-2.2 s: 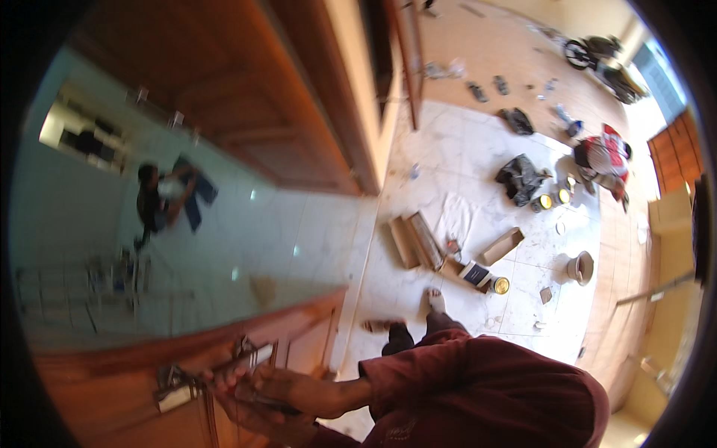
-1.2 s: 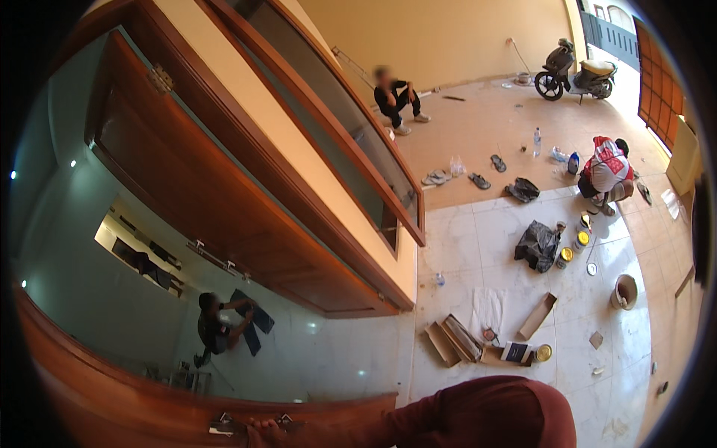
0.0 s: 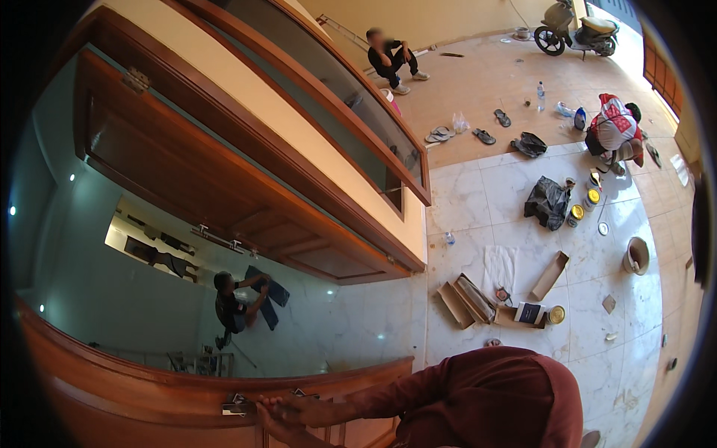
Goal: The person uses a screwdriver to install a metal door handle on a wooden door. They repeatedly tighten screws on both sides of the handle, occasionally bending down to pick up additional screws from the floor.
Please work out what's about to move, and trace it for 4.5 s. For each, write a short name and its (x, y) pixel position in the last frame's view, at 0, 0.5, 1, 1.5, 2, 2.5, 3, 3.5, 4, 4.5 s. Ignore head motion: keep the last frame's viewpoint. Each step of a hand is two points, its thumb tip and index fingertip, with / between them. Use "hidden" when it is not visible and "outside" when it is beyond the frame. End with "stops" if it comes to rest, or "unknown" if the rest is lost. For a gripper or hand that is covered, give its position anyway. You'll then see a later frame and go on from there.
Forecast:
right hand: (284, 416)/(275, 410) (289, 418)/(278, 409) (296, 430)/(284, 418) (292, 410)/(292, 409) (296, 409)/(291, 401) (298, 410)/(295, 406) (301, 416)/(296, 403) (302, 410)/(301, 406) (298, 400)/(301, 412) (298, 405)/(296, 407)

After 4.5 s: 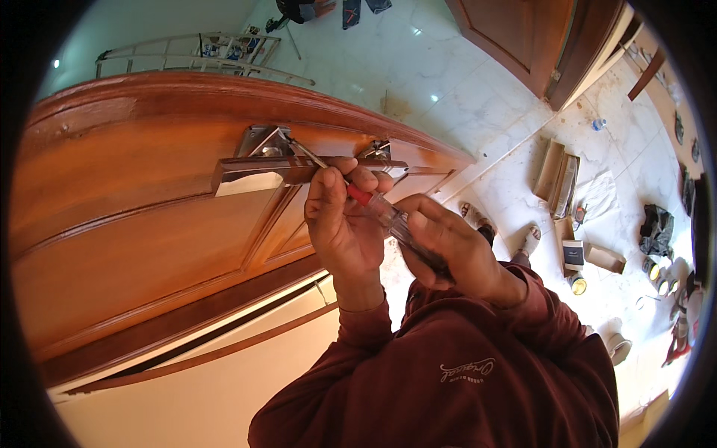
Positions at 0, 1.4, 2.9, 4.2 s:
screwdriver with red and clear handle: (365, 200) (362, 203) (366, 196) (380, 192)
left hand: (322, 182)/(347, 166) (315, 180)/(343, 157) (336, 173)/(355, 158) (337, 170)/(343, 133)
right hand: (411, 228)/(394, 215) (396, 237)/(390, 213) (404, 219)/(393, 217) (414, 235)/(428, 204)

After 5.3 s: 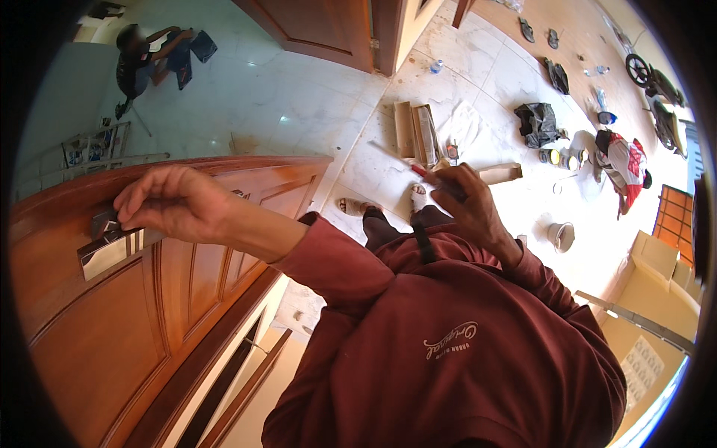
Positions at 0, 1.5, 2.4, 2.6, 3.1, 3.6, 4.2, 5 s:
screwdriver with red and clear handle: (421, 172) (422, 198) (426, 204) (425, 181) (309, 197) (280, 202) (255, 208) (230, 203)
small metal screw: hidden hidden hidden hidden (217, 191) (192, 201) (169, 203) (153, 213)
left hand: (119, 226)/(112, 221) (403, 142)/(403, 139) (407, 164)/(405, 166) (376, 164)/(377, 164) (218, 218)/(222, 193) (188, 216)/(192, 195) (167, 217)/(169, 200) (159, 219)/(144, 215)
right hand: (436, 195)/(434, 176) (427, 201)/(423, 203) (431, 205)/(425, 207) (428, 193)/(423, 185) (351, 214)/(336, 184) (321, 221)/(304, 192) (296, 218)/(279, 201) (268, 219)/(243, 186)

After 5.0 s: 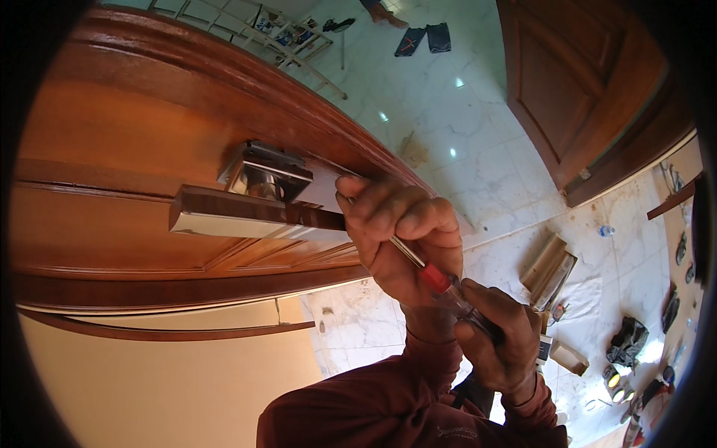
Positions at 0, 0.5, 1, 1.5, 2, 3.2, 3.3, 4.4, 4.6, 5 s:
screwdriver with red and clear handle: (436, 278) (477, 308) (466, 234) (334, 234) (289, 238) (298, 205) (389, 224) (360, 261) stops
small metal screw: (344, 198) (332, 200) (320, 202) (306, 204) (300, 181) hidden hidden (292, 170) stops
left hand: (343, 210)/(331, 193) (429, 280)/(450, 278) (303, 267)/(293, 244) (235, 230)/(230, 227) (240, 233)/(231, 227) (242, 215)/(231, 228) (240, 214)/(229, 229) (232, 206)/(230, 225) stops
right hand: (455, 331)/(471, 285) (461, 312)/(476, 281) (408, 264)/(423, 238) (337, 224)/(335, 193) (343, 218)/(323, 189) (355, 209)/(347, 181) (367, 231)/(391, 194) (372, 304)/(388, 253) stops

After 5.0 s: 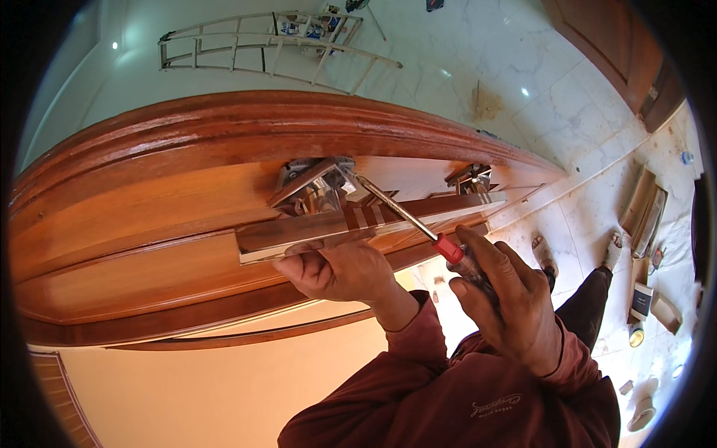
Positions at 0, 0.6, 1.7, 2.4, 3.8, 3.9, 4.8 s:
screwdriver with red and clear handle: (446, 245) (439, 257) (447, 268) (433, 272) (440, 268) (453, 260) (441, 267)
left hand: (301, 221)/(309, 237) (306, 232)/(314, 233) (389, 247)/(433, 220) (378, 238)/(419, 212) (385, 237)/(427, 214) (385, 232)/(428, 211) (403, 261)/(433, 223)
right hand: (463, 286)/(469, 230) (460, 309)/(455, 266) (491, 314)/(475, 289) (448, 346)/(479, 283) (470, 339)/(479, 291) (480, 332)/(492, 277) (481, 315)/(483, 282)

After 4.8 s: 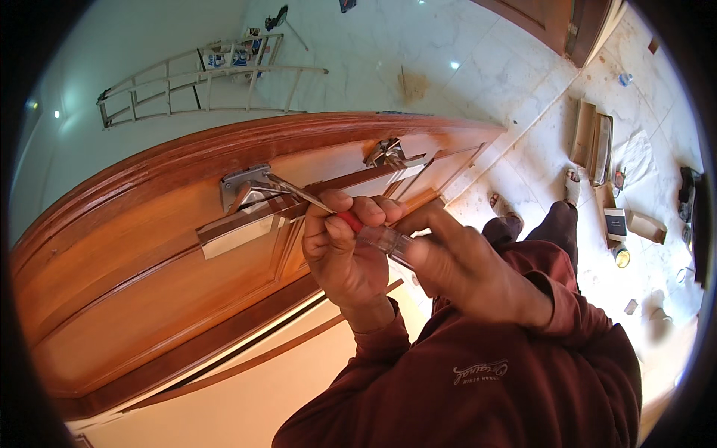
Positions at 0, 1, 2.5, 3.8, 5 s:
screwdriver with red and clear handle: (358, 227) (356, 225) (350, 237) (346, 230) (399, 200)
left hand: (324, 230)/(342, 195) (313, 227)/(344, 203) (306, 226)/(339, 208) (304, 215)/(335, 205) (349, 198)/(395, 175)
right hand: (407, 258)/(406, 233) (407, 265)/(402, 226) (394, 288)/(385, 249) (393, 256)/(388, 237) (433, 234)/(431, 206)

